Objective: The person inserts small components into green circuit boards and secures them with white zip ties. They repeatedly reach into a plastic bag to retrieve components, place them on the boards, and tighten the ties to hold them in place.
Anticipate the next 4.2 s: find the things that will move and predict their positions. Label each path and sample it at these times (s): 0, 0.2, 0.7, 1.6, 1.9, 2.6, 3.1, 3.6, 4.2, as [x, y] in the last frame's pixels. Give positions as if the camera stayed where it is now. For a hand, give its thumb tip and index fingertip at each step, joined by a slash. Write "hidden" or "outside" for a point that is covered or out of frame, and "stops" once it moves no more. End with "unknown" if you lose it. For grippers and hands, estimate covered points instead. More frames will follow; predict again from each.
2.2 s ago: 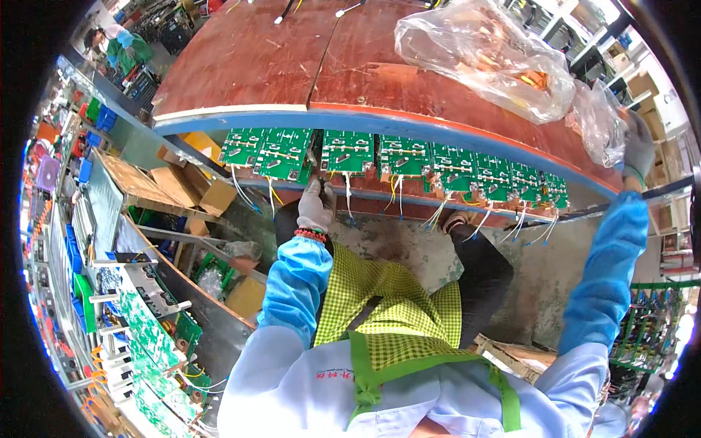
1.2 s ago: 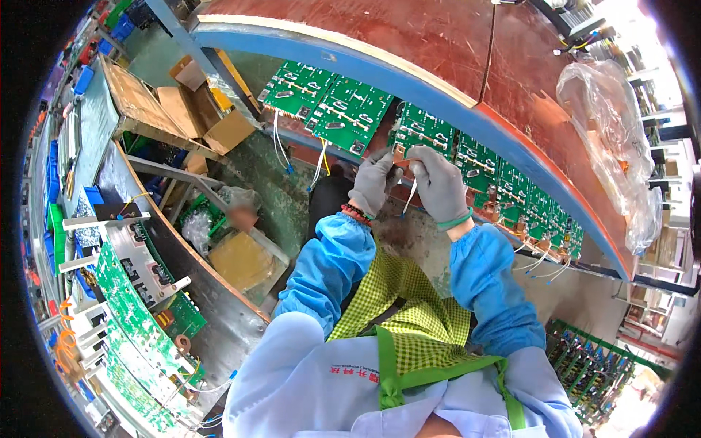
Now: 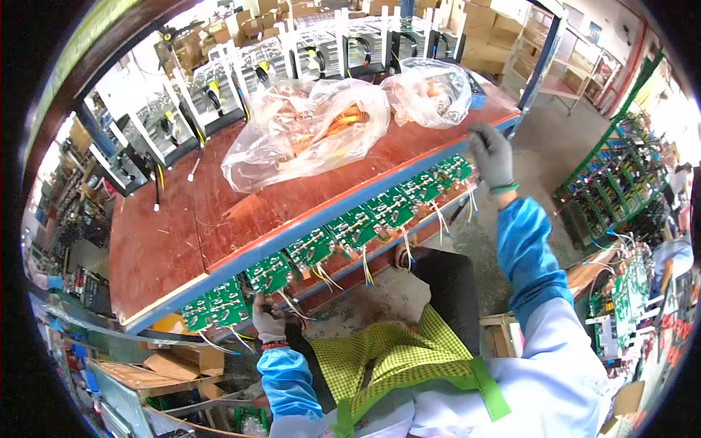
green circuit board with white wires: [269, 274] [268, 273] [269, 274] [270, 277] [271, 276] [272, 274] [259, 267] [263, 262] [260, 261]
flat copper terminal strip: [261, 296] [259, 296] [260, 297] [262, 301] [265, 300] [269, 301] [278, 294] stops
left hand: [257, 295]/[262, 300] [257, 292]/[261, 296] [255, 294]/[257, 298] [254, 296]/[257, 299] [258, 294]/[261, 297] [259, 294]/[264, 294] [267, 293]/[277, 289] stops
right hand: [469, 139]/[468, 132] [477, 121]/[475, 115] [472, 113]/[470, 105] [471, 84]/[468, 76] [471, 81]/[474, 79] [474, 88]/[471, 80] [262, 288]/[260, 286] [275, 286]/[271, 286] [272, 285]/[270, 281]

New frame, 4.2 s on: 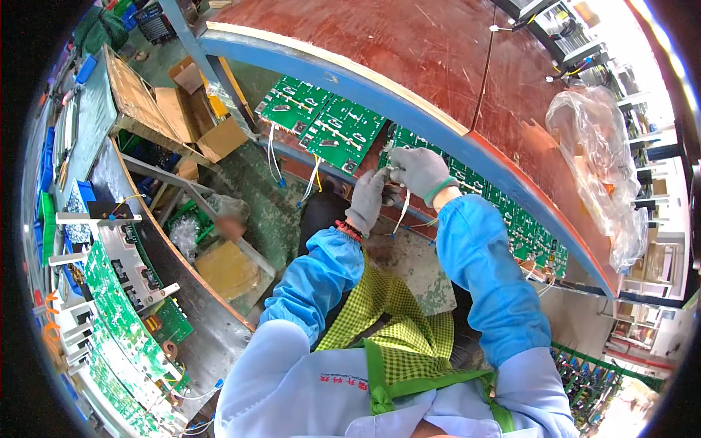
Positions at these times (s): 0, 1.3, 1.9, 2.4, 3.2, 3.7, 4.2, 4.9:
green circuit board with white wires: [411, 140] [412, 143] [411, 146] [414, 146] [411, 145] [414, 144] [409, 151] [424, 147]
left hand: [383, 170]/[395, 179] [380, 170]/[394, 177] [386, 181]/[392, 178] [389, 184]/[395, 176] [385, 182]/[390, 174] [390, 183]/[392, 177] [389, 187]/[385, 176] [382, 161]/[394, 166]
right hand: [398, 172]/[400, 166] [395, 171]/[397, 166] [399, 176]/[397, 171] [401, 176]/[399, 170] [396, 176]/[396, 164] [393, 178]/[401, 171] [399, 184]/[392, 172] [437, 248]/[434, 237]

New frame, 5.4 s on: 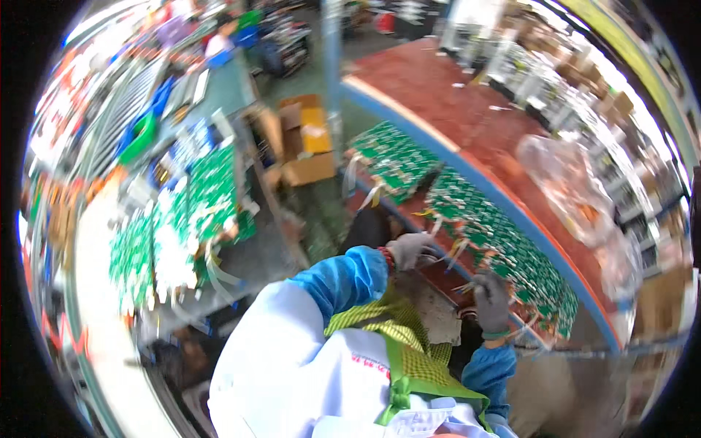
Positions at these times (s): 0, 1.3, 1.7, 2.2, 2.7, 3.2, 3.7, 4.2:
left hand: [436, 229]/[442, 233] [164, 184]/[161, 172] [164, 177]/[164, 167] [167, 176]/[165, 175] [159, 165]/[160, 163] [144, 155]/[151, 154] [149, 171]/[151, 169] [152, 173]/[152, 176]
right hand: [479, 286]/[477, 282] [441, 216]/[435, 210] [439, 220]/[433, 213] [439, 224]/[435, 218] [439, 228]/[436, 221] [434, 230]/[432, 225] [433, 234]/[431, 227] [446, 243]/[442, 237]

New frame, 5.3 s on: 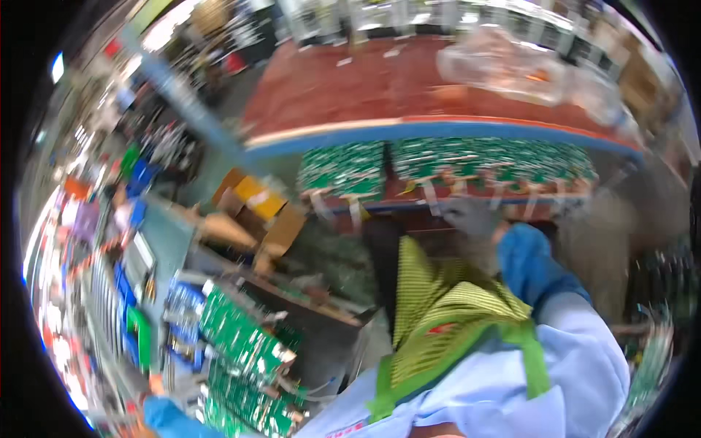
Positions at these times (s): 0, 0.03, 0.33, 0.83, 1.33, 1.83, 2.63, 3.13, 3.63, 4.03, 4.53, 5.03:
flat copper terminal strip: [450, 94] [450, 94] [450, 94] [450, 94] [450, 94] [440, 91] [407, 163] [396, 164] [400, 166] [398, 171] [400, 183] [390, 187]
handful of brass screws: hidden hidden hidden [459, 178] hidden hidden [400, 213] [408, 210] [407, 205] [409, 204] [408, 205] [397, 205]
left hand: [129, 338]/[128, 337] [125, 334]/[124, 332] [75, 229]/[78, 215] [460, 159]/[463, 170] [378, 213]/[371, 213] [362, 189]/[367, 198] [392, 201]/[396, 196] [398, 196]/[404, 194] [392, 192]/[396, 187] [395, 190]/[403, 190] [394, 193]/[399, 186] [408, 201]/[399, 188]
right hand: [448, 215]/[443, 211] [445, 215]/[440, 210] [455, 195]/[449, 192] [602, 130]/[600, 120] [532, 103]/[523, 89] [452, 89]/[447, 82] [410, 166]/[407, 165] [401, 161]/[400, 158] [404, 162]/[403, 158] [402, 168]/[401, 163] [402, 175]/[401, 173] [398, 194]/[396, 191]

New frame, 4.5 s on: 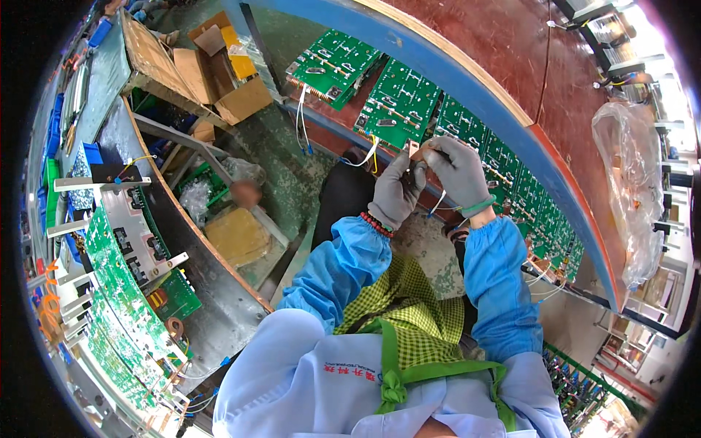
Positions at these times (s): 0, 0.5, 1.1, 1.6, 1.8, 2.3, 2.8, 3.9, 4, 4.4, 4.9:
green circuit board with white and yellow wires: [399, 106] [401, 115] [392, 115] [371, 106] [373, 106] [380, 111] [402, 117] stops
flat copper terminal strip: [418, 152] [402, 147] [383, 141] [365, 134] [366, 132] [374, 136] [398, 146] [399, 148] [402, 148] hidden hidden
handful of brass screws: [407, 181] [394, 171] [379, 160] [362, 148] [362, 150] [368, 155] [392, 161] [395, 166] [398, 168] [406, 174] [411, 175]
left hand: [401, 155]/[412, 152] [412, 177]/[411, 154] [386, 136]/[391, 139] [370, 122]/[368, 125] [370, 121]/[366, 128] [377, 131]/[376, 133] [396, 136]/[391, 142] [394, 146]/[398, 150] [395, 146]/[399, 150] [399, 152]/[412, 153] [402, 153]/[409, 157]
right hand: [432, 153]/[431, 147] [409, 168]/[408, 161] [633, 293]/[637, 285] [633, 266]/[633, 262] [636, 264]/[640, 259] [620, 287]/[621, 284] [615, 271]/[617, 269] [516, 250]/[522, 243] [484, 201]/[491, 191] [413, 153]/[414, 146] [418, 154]/[414, 149]

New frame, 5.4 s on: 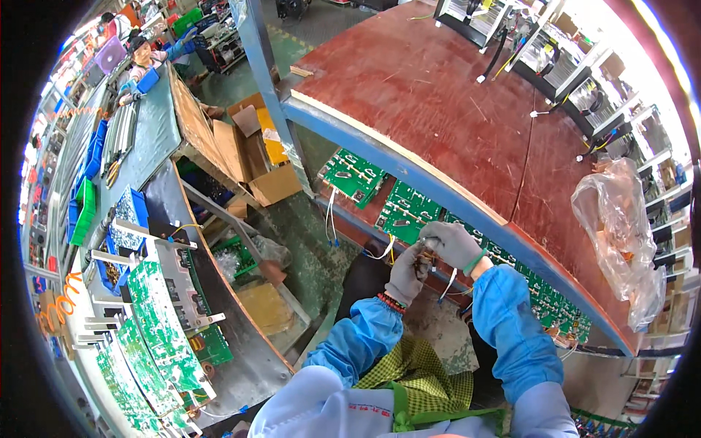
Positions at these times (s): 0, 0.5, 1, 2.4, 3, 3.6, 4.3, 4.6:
left hand: [416, 246]/[422, 246] [416, 244]/[424, 246] [412, 242]/[424, 248] [412, 242]/[424, 249] [413, 241]/[425, 249] [412, 241]/[426, 250] [406, 240]/[418, 245] [403, 238]/[414, 242]
right hand: [429, 241]/[425, 237] [427, 243]/[423, 238] [426, 240]/[425, 236] [427, 247]/[427, 238] [428, 248]/[427, 239] [428, 247]/[428, 238] [434, 242]/[423, 241] [468, 288]/[461, 285]

